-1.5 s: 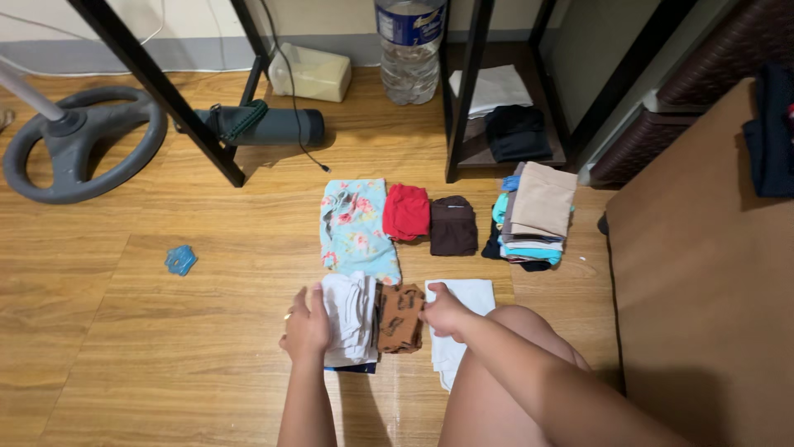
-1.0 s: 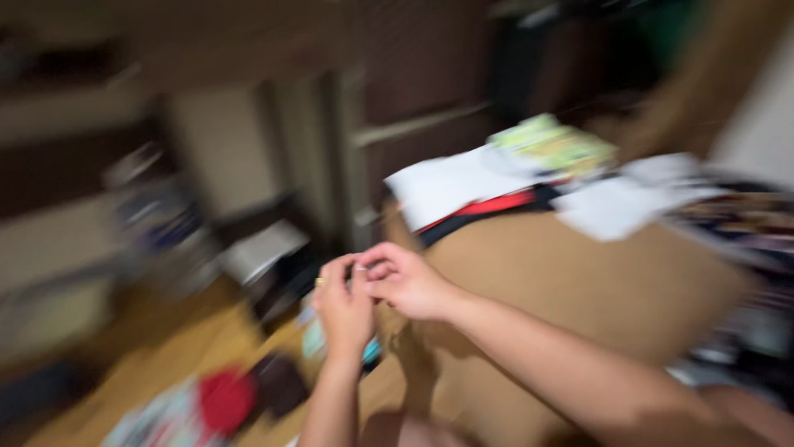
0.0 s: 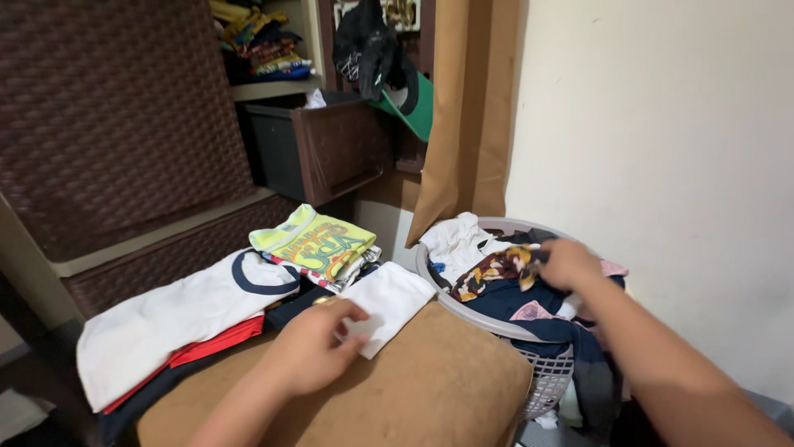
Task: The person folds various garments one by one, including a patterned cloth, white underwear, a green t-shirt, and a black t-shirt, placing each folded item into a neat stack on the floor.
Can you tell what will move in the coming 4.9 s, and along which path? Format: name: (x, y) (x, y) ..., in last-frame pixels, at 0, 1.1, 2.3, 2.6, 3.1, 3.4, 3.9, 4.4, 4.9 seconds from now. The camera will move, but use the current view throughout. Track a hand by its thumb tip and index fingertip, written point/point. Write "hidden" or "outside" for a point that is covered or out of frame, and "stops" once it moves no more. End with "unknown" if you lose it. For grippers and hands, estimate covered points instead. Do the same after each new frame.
maroon and yellow camouflage shorts: (499, 271) (369, 413) (337, 347) (333, 338) (300, 420) (318, 418) (268, 361) (318, 420) (339, 430)
left hand: (363, 340)/(364, 317) (296, 394)/(314, 337) (243, 302)/(288, 296) (189, 216)/(199, 233) (235, 316)/(321, 260) (250, 268)/(277, 270) (238, 419)/(248, 368) (274, 434)/(283, 425) outside/(320, 428)
right hand: (536, 268)/(542, 259) (379, 332)/(355, 302) (442, 277)/(441, 222) (415, 271)/(428, 262) (333, 280)/(332, 274) (350, 254)/(348, 251) (422, 372)/(403, 357) (414, 403)/(400, 398) outside/(319, 410)

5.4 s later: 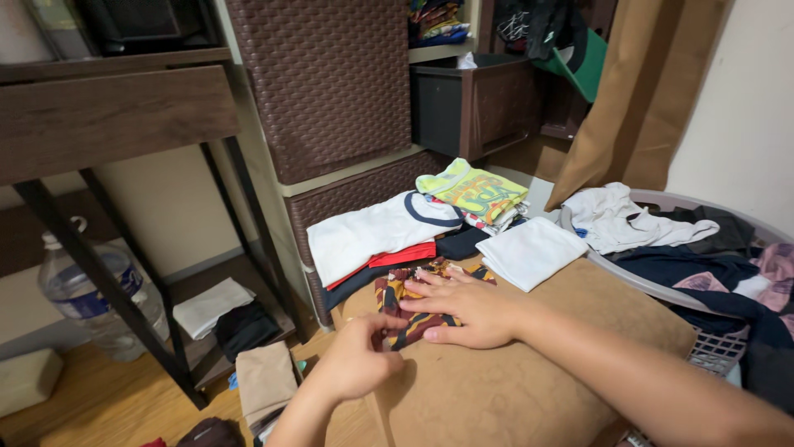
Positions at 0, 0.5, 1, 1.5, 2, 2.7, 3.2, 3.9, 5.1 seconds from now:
maroon and yellow camouflage shorts: (422, 302) (435, 273) (514, 237) (447, 396) stops
white sleeveless undershirt: (633, 221) (633, 221) (633, 221) (645, 196) (713, 148) outside (651, 183) outside (620, 269)
left hand: (398, 360)/(405, 334) (393, 275)/(369, 268) (481, 295)/(476, 271) (593, 237)/(585, 202) (614, 199)/(599, 160) (618, 123)/(608, 88) (485, 47)/(497, 48) (615, 133)/(636, 22) (452, 8)/(444, 36)
right hand: (429, 338)/(404, 305) (476, 294)/(439, 282) (648, 234)/(628, 214) (673, 223)/(650, 207) (669, 123)/(655, 131) (638, 116)/(638, 103) (759, 160)/(714, 144) (607, 117)/(615, 91) (724, 164)/(699, 178)

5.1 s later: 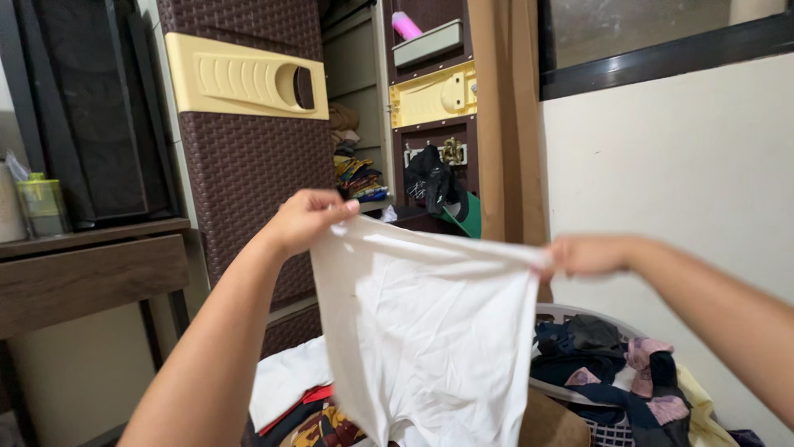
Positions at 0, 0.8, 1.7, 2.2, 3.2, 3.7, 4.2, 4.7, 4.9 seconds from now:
white sleeveless undershirt: (434, 333) (455, 269) (436, 297) (446, 296) (466, 323) (462, 432) outside (443, 412) (448, 409)
left hand: (354, 204)/(352, 216) (329, 165)/(323, 174) (346, 259)/(346, 257) (360, 267)/(342, 266) (377, 336)/(405, 332) outside outside outside/(391, 441) outside/(397, 432)
right hand: (527, 275)/(525, 285) (570, 174)/(565, 165) (525, 240)/(523, 227) (516, 238)/(524, 232) (532, 254)/(517, 256) (435, 326)/(417, 319) outside outside/(505, 433) outside/(511, 443)

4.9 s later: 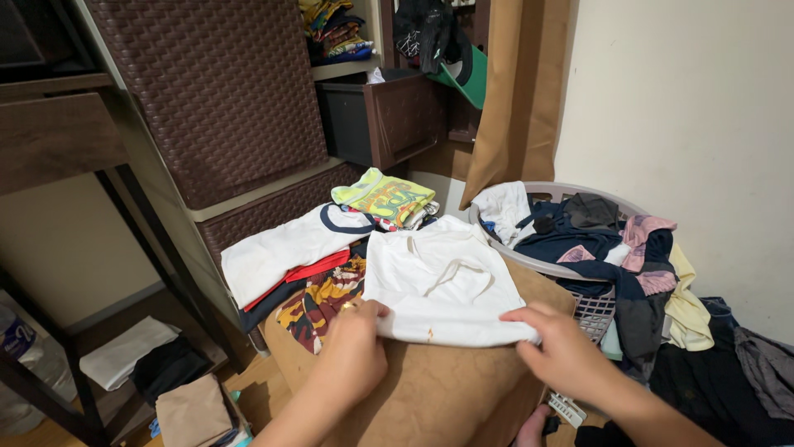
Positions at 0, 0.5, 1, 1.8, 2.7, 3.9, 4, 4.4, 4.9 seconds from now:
white sleeveless undershirt: (444, 288) (452, 292) (440, 291) (292, 234) (303, 225) (284, 231) stops
navy and pink garment: (610, 253) (610, 253) (610, 253) (610, 253) (610, 253) (579, 227) (573, 234) (612, 234) (612, 234)
left hand: (372, 334)/(387, 308) (384, 266)/(389, 263) (387, 259)/(372, 271) (228, 237)/(225, 243) (296, 219)/(260, 197) (479, 242)/(484, 212) (477, 243)/(482, 213) (471, 245)/(476, 215) (463, 227)/(451, 202)
right hand: (522, 345)/(506, 319) (524, 270)/(511, 270) (480, 264)/(487, 257) (341, 197)/(354, 189) (379, 192)/(371, 182) (570, 225)/(565, 220) (588, 234)/(581, 231) (520, 238)/(518, 223) (471, 202)/(464, 205)

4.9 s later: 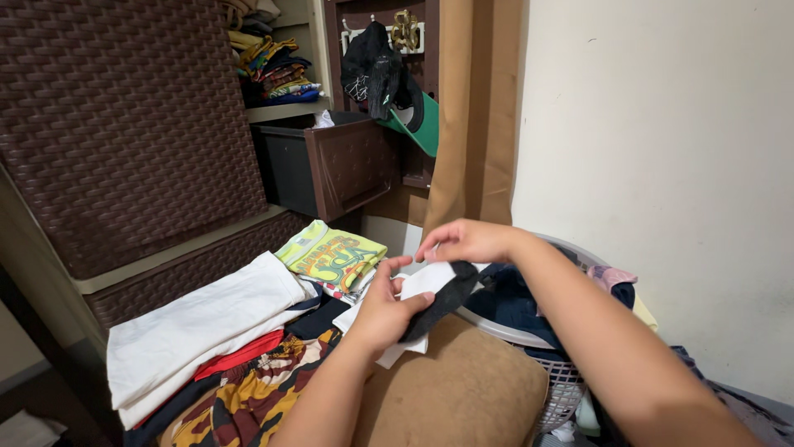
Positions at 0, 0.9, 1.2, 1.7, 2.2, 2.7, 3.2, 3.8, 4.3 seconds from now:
small folded white cloth: (360, 323) (360, 323) (360, 323) (360, 323) (360, 323) (384, 313) (394, 312) (335, 229) (331, 243)
black and white sock: (437, 293) (425, 338) (431, 345) (431, 346) (485, 341) (455, 349) stops
navy and pink garment: (527, 304) (574, 308) (570, 305) (570, 305) (586, 313) (569, 295) stops
left hand: (431, 297)/(415, 265) (432, 295)/(431, 302) (425, 303)/(412, 287) (428, 325)/(413, 300) (474, 340)/(468, 326) (387, 332)/(392, 317) (398, 327)/(382, 293) (322, 217)/(324, 210) (314, 225)/(307, 243)
right hand: (438, 260)/(430, 262) (493, 244)/(493, 247) (471, 280)/(475, 264) (459, 290)/(448, 288) (510, 256)/(514, 256) (457, 285)/(441, 270) (416, 294)/(411, 280) (394, 208)/(388, 209) (362, 244)/(376, 256)

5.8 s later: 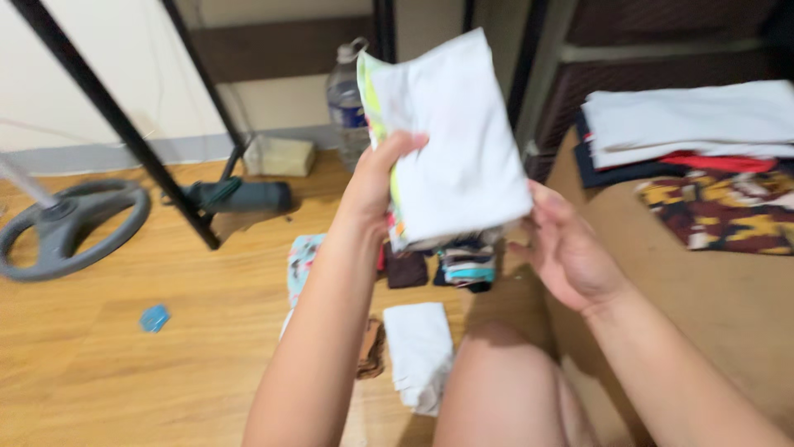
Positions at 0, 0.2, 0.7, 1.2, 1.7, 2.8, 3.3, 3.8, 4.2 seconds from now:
white sleeveless undershirt: (695, 118) (695, 118) (695, 118) (695, 118) (695, 118) (695, 118) (695, 118) (663, 127) (681, 126)
small folded white cloth: (449, 143) (410, 253) (330, 368) (195, 356) (231, 344) hidden hidden hidden hidden
clothes stack with lime green printed shirt: (428, 186) (405, 280) (361, 362) (231, 348) (250, 366) hidden hidden hidden hidden
stack of white, red and navy shirts: (701, 160) (701, 160) (701, 160) (701, 160) (701, 160) (701, 160) (701, 160) (659, 173) (687, 176)
left hand: (419, 141)/(433, 125) (383, 243)/(399, 239) (299, 357)/(329, 345) (167, 341)/(191, 327) (220, 343)/(233, 340) (522, 219)/(531, 185) outside (585, 121)/(570, 141) (623, 134)/(561, 123)
right hand: (536, 193)/(503, 177) (468, 233)/(411, 242) (357, 336)/(340, 343) (336, 354)/(337, 349) (371, 327)/(368, 325) (535, 252)/(531, 223) outside outside/(767, 169) (747, 150)/(752, 144)

